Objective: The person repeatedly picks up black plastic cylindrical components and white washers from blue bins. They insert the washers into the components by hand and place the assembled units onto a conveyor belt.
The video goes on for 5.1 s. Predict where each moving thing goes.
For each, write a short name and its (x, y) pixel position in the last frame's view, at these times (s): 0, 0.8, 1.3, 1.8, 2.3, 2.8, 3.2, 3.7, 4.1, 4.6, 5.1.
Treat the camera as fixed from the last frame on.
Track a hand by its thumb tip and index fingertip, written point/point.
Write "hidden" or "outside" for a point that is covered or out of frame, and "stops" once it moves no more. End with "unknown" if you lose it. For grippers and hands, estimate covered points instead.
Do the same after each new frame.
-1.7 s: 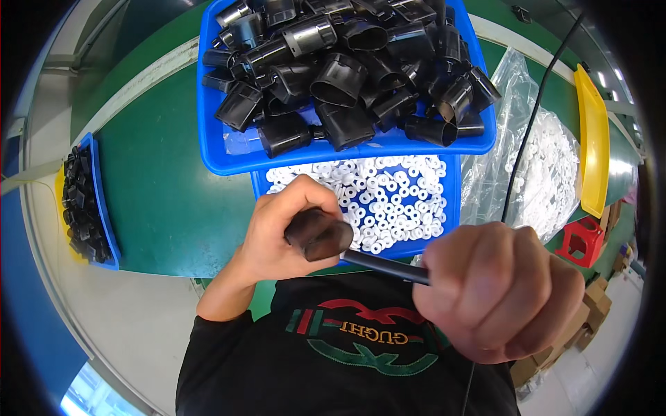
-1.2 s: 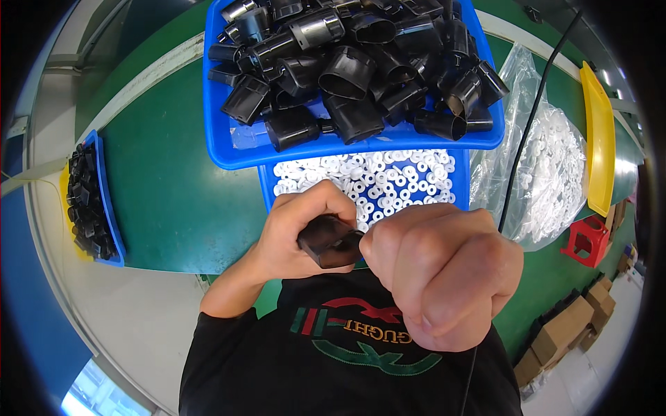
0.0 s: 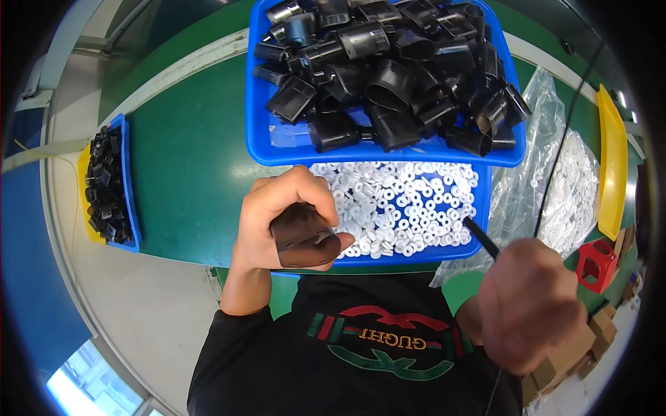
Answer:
black rod tool: (483, 239) (476, 211) (471, 208) (470, 208) (472, 207) (475, 207) (450, 239) (488, 296) (461, 278) (446, 270) (451, 244)
black plastic component: (305, 237) outside outside outside stops
black plastic component: (283, 11) (283, 11) (283, 11) (280, 10) (272, 1) (347, 108) (364, 194) (395, 226) (385, 226) (382, 232) (370, 234)
white washer: hidden hidden hidden hidden hidden hidden hidden (436, 253) (413, 224) hidden hidden
left hand: (347, 236)/(323, 220) (162, 52)/(176, 42) unknown
right hand: (488, 335)/(503, 335) (410, 203)/(409, 186) (405, 206)/(405, 196) (401, 212)/(399, 201) (400, 205)/(400, 197) (404, 210)/(398, 194) (431, 217)/(423, 189) (425, 259)/(432, 247) (393, 262)/(413, 222) (389, 253)/(396, 215) (488, 313)/(487, 321)

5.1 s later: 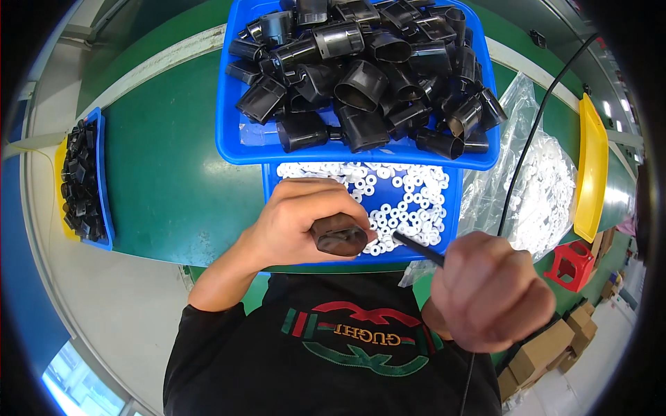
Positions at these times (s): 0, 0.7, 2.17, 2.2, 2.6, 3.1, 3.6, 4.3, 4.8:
black rod tool: (421, 250) (358, 231) hidden hidden hidden hidden (426, 193) stops
black plastic component: (339, 235) (344, 238) (343, 237) (343, 238) (332, 233) (263, 212) outside outside outside
left hand: (359, 237)/(362, 224) (360, 242)/(357, 220) (365, 234)/(359, 216) (365, 235)/(359, 217) (354, 228)/(352, 209) (306, 189)/(294, 183) outside (318, 28)/(319, 1) (306, 26)/outside
right hand: (459, 321)/(458, 329) (386, 316)/(399, 308) unknown

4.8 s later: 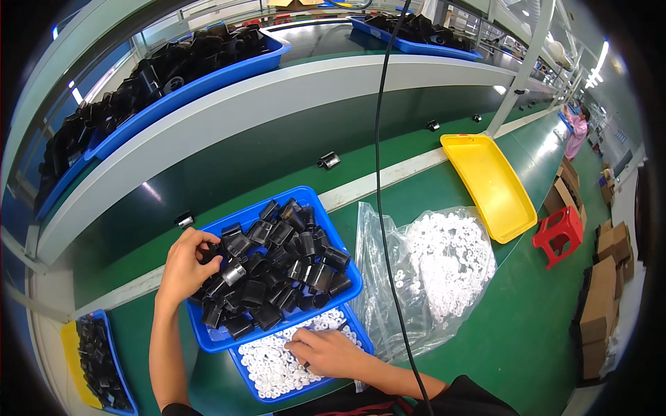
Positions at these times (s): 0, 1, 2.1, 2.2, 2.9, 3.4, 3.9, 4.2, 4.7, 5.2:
black rod tool: (340, 328) (333, 365) (326, 369) (329, 368) (325, 373) (306, 363) (273, 367) stops
black plastic component: (210, 253) (258, 359) (285, 360) (289, 360) (286, 367) (284, 365) (288, 370) (288, 370) (290, 375) (272, 373)
white washer: hidden (311, 361) (292, 357) (294, 357) (288, 360) (284, 362) hidden hidden hidden hidden
left hand: (218, 261)/(213, 242) (270, 372)/(249, 330) (284, 386)/(269, 338) (285, 385)/(271, 338) (293, 388)/(284, 343) (300, 367)/(292, 363) (302, 375)/(293, 360) (304, 374)/(294, 360) (304, 376)/(293, 367) (284, 377)/(276, 368)
right hand: (300, 356)/(291, 347) (302, 380)/(300, 361) (301, 371)/(286, 350) (303, 371)/(289, 351) (300, 378)/(284, 358) (350, 392)/(364, 388) (297, 380)/(309, 383) (299, 380)/(307, 383) (290, 381)/(308, 382) (312, 397)/(331, 399)

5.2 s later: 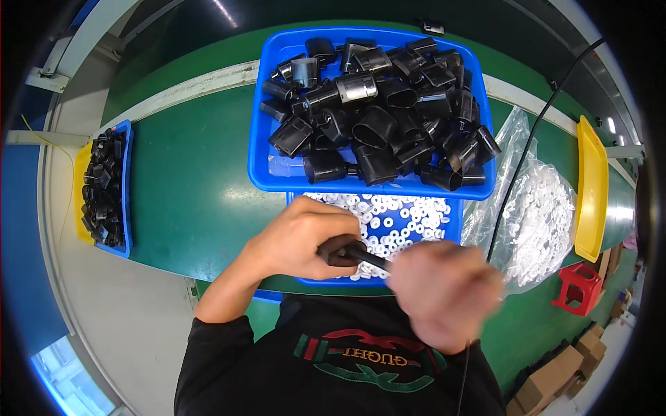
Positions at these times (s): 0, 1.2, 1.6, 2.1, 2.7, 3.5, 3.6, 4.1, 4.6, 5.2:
black rod tool: (373, 259) (449, 231) (446, 224) (434, 218) (444, 229) (452, 270) (442, 271) (450, 265) (418, 289) (428, 284)
black plastic component: (339, 251) (261, 27) (321, 5) stops
black plastic component: hidden hidden hidden (294, 93) (226, 117) (338, 213) (346, 215) (354, 238) (367, 252) (372, 252)
white washer: hidden hidden hidden hidden hidden (413, 245) (402, 247) (417, 250) (357, 243) hidden
left hand: (347, 260)/(344, 245) (269, 42)/(254, 31) (292, 13)/(287, 0) (300, 117)/(312, 89) (206, 113)/(231, 73) (328, 240)/(317, 198) (335, 246)/(342, 193) (355, 268)/(374, 217) (360, 272)/(362, 239) (355, 277)/(382, 213)
right hand: (436, 334)/(443, 338) (384, 232)/(384, 225) (378, 241)/(389, 228) (369, 233)/(378, 219) (370, 227)/(383, 227) (383, 253)/(400, 225) (371, 258)/(388, 228) (379, 268)/(402, 241) (348, 290)/(357, 240) (368, 286)/(376, 245)

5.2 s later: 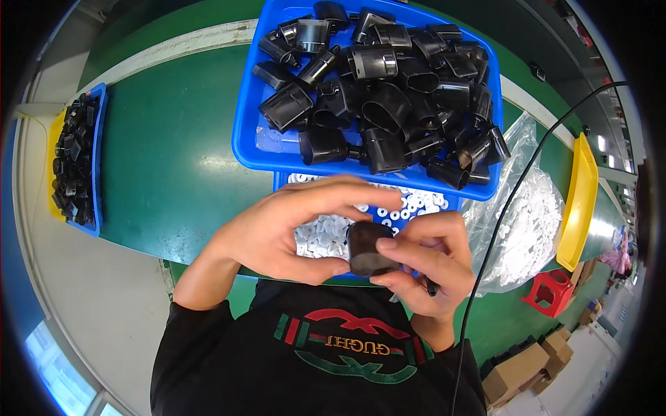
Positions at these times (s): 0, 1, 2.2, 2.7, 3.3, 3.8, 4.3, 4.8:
black rod tool: (431, 287) (378, 244) hidden (358, 250) (351, 248) (343, 247) (438, 305) (464, 239)
black plastic component: (373, 249) (348, 239) (344, 241) (330, 233) (336, 234) (332, 243) (285, 223) (292, 223)
left hand: (352, 273)/(388, 207) (362, 256)/(369, 230) (366, 253)/(366, 220) (363, 248)/(357, 231) (366, 254)/(361, 227) (361, 257)/(362, 229) (318, 213)/(305, 209) (294, 195)/(277, 186)
right hand: (364, 282)/(380, 242) (419, 336)/(445, 331) (351, 297)/(385, 298) (422, 354)/(420, 369) (400, 336)/(427, 337) (363, 320)/(384, 326) (435, 374)/(453, 369) (396, 224)/(401, 200)

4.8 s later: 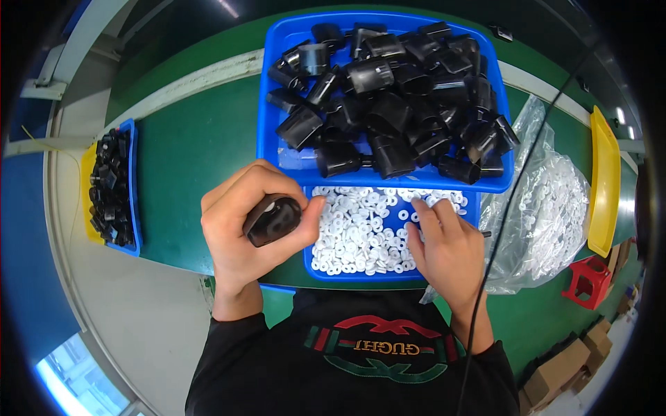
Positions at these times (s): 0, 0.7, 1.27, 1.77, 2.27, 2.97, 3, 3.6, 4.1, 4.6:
black rod tool: (485, 234) (457, 236) (460, 229) (469, 228) (471, 229) (477, 230) (476, 231) (456, 234) (416, 253) (422, 254)
black plastic component: (273, 219) outside outside outside outside outside outside outside hidden hidden
black plastic component: hidden hidden (315, 44) (320, 45) (323, 45) (307, 35) (310, 50) (380, 211) (378, 227) (387, 229)
left hand: (310, 207)/(292, 201) (279, 14)/(266, 6) (322, 58)/(314, 34) (328, 69)/(326, 40) (328, 61)/(329, 37) (315, 60)/(305, 12) (313, 72)/(303, 23) (366, 216)/(375, 170) (375, 242)/(366, 176) (377, 246)/(383, 192)
right hand: (417, 227)/(418, 203) (394, 236)/(396, 221) (395, 238)/(398, 229) (397, 229)/(404, 225) (396, 229)/(402, 223) (403, 230)/(405, 223) (403, 230)/(404, 223) (427, 218)/(432, 192) (370, 250)/(378, 213) (381, 253)/(385, 212)

